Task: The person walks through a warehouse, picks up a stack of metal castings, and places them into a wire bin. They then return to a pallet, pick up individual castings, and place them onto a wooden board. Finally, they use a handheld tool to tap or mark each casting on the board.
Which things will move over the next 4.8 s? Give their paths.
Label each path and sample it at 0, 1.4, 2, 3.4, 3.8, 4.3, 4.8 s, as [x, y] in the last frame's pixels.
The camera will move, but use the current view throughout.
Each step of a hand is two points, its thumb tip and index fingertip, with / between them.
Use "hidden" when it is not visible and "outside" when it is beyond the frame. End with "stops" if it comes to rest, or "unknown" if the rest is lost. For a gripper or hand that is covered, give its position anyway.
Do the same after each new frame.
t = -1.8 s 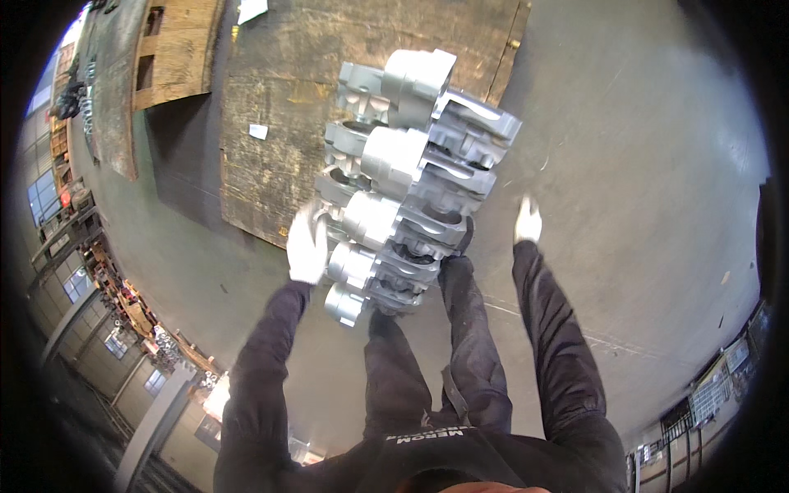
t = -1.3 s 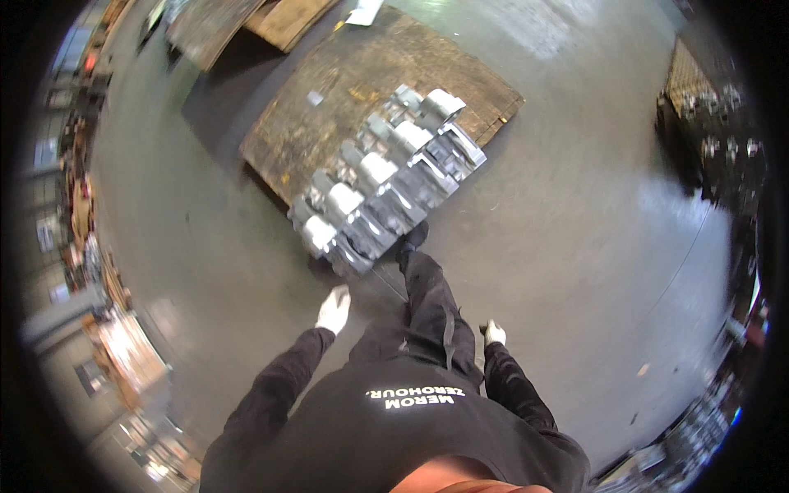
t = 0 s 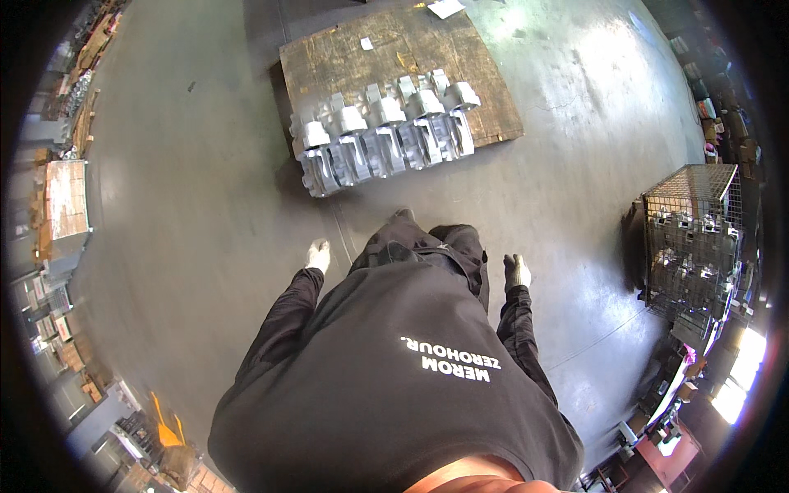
left hand: [326, 243]/[322, 240] [477, 198]/[468, 198] [537, 118]/[528, 120] [519, 2]/[511, 6] outside outside outside
right hand: [516, 256]/[511, 256] [604, 246]/[596, 248] [636, 167]/[629, 170] [614, 35]/[617, 37] [586, 2]/[586, 4] outside outside

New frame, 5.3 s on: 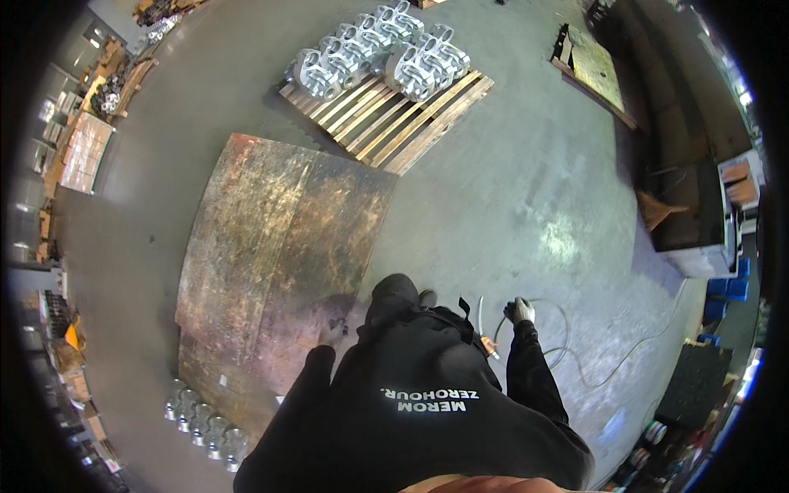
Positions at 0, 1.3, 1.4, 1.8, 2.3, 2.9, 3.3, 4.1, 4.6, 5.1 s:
silver metal casting: [412, 71] [412, 71] [412, 71] [401, 72] [402, 77] [376, 50] [327, 192] [302, 357] [296, 353] [296, 353]
left hand: [343, 321]/[344, 320] [427, 217]/[435, 221] [465, 212]/[466, 218] [508, 140]/[514, 151] [463, 118]/[468, 121] [362, 36]/[375, 44] [291, 190]/[311, 187] [291, 401]/[298, 403] [371, 277]/[362, 288] [425, 226]/[430, 225]
right hand: [514, 298]/[512, 297] [430, 63]/[433, 62] [417, 58]/[418, 55] [391, 58]/[400, 56] [399, 67]/[401, 68] [366, 17]/[361, 22] [295, 147]/[297, 162] [388, 114]/[396, 114] [410, 140]/[407, 141] [474, 73]/[475, 74]

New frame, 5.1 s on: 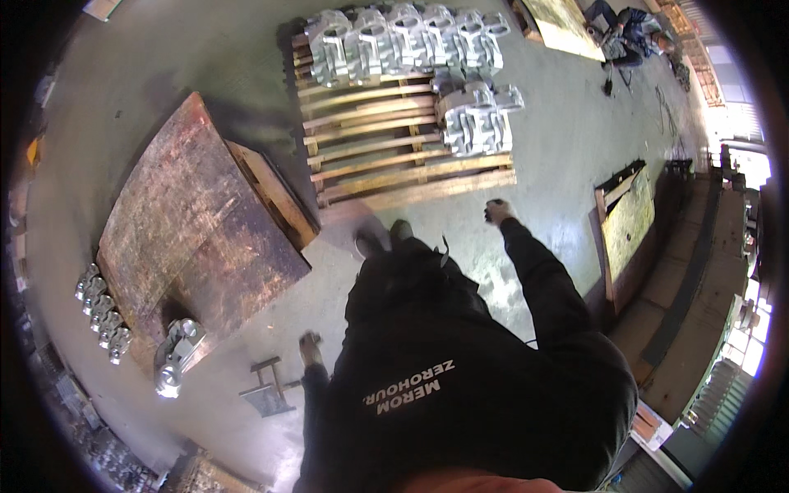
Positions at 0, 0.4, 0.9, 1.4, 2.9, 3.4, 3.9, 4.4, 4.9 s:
silver metal casting: [461, 117] [461, 117] [461, 117] [459, 115] [232, 296] [238, 306] [226, 307] stops
left hand: [306, 331]/[311, 332] [292, 283]/[298, 282] [371, 312]/[376, 316] [385, 258]/[389, 265] [213, 319]/[212, 323] [210, 337]/[208, 338] [249, 304]/[234, 309] [357, 185]/[347, 187] [355, 207]/[345, 211]
right hand: [484, 201]/[483, 204] [493, 201]/[497, 199] [479, 102]/[483, 92] [462, 98]/[467, 100] [215, 308]/[227, 320] [289, 231]/[287, 228] [445, 126]/[449, 130] [491, 102]/[497, 101] [498, 120]/[505, 122]

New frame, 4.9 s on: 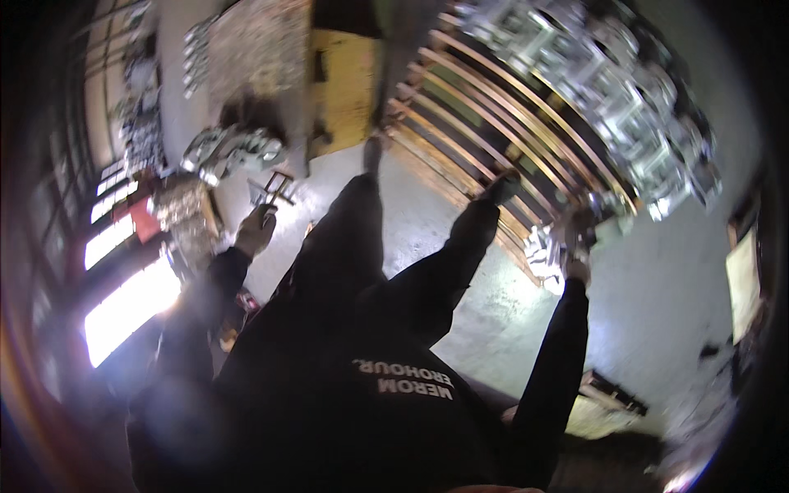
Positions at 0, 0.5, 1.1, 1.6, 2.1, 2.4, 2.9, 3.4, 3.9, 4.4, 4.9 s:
silver metal casting: [570, 234] [569, 261] [376, 104] [198, 92] [199, 110] [205, 102] stops
silver metal casting: [498, 0] [498, 0] [498, 0] [498, 0] [498, 0] [498, 0] [498, 0] [498, 0] outside outside [357, 8]
left hand: [274, 217]/[274, 208] [257, 218]/[256, 214] [208, 154]/[203, 156] [216, 155]/[219, 160] [217, 159]/[219, 161] [222, 159]/[223, 162] [223, 158]/[222, 161] [304, 101]/[310, 87] [310, 246]/[312, 246] [339, 277]/[342, 272] [239, 201]/[234, 199]
right hand: [568, 248]/[577, 255] [583, 267]/[586, 291] [362, 85]/[368, 96] [183, 81]/[186, 87] [191, 111]/[192, 112] [238, 96]/[242, 96] [377, 110]/[382, 117] [514, 80]/[524, 89] outside outside outside

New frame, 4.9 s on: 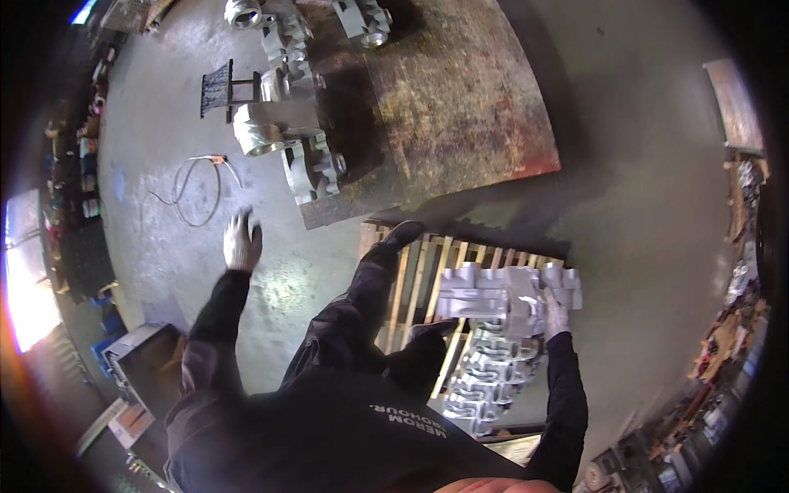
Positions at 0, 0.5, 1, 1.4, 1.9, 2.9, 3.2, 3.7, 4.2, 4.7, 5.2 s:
silver metal casting: [512, 298] [401, 139] [364, 136] stops
silver metal casting: [499, 348] [499, 348] [499, 348] [499, 348] [515, 321] [524, 303] [527, 199] outside outside outside outside
left hand: [256, 226]/[249, 211] [274, 116]/[256, 94] [270, 118]/[257, 94] [269, 182]/[260, 169] [290, 335]/[291, 328] [364, 103]/[358, 94] [370, 110]/[359, 118] [373, 121]/[363, 124] [370, 128]/[364, 123] [327, 99]/[317, 97] [363, 274]/[366, 259]
right hand: [548, 287]/[541, 294] [432, 144]/[420, 139] [360, 189]/[359, 180] [500, 325]/[494, 329] [529, 336]/[535, 342] [543, 309]/[539, 315] [584, 182]/[563, 179] outside outside [480, 331]/[477, 335] [509, 370]/[519, 378]

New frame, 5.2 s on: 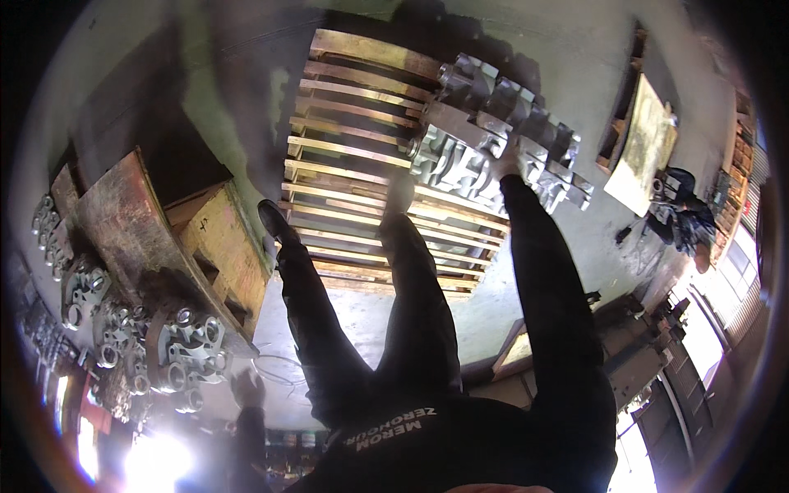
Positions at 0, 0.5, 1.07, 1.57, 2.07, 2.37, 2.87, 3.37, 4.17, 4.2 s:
silver metal casting: [451, 123] [451, 130] [364, 176] [130, 315] [139, 309] [147, 305] stops
silver metal casting: [496, 145] [496, 145] [496, 145] [496, 145] [496, 145] [496, 145] [496, 145] [493, 145] [469, 161] [466, 159]
left hand: [254, 375]/[245, 369] [300, 410]/[299, 410] [191, 391]/[180, 390] [153, 370]/[152, 369] [153, 371]/[152, 369] [154, 363]/[152, 363] [262, 341]/[244, 330] [302, 374]/[289, 368] [252, 400]/[244, 397] [237, 397]/[229, 394]
right hand: [482, 150]/[508, 132] [469, 121]/[478, 110] [376, 152]/[383, 153] [107, 325]/[110, 323] [128, 344]/[130, 334] [178, 297]/[178, 289] [468, 206]/[475, 200] [511, 139]/[525, 133] [501, 168]/[485, 158] [497, 160]/[485, 155]

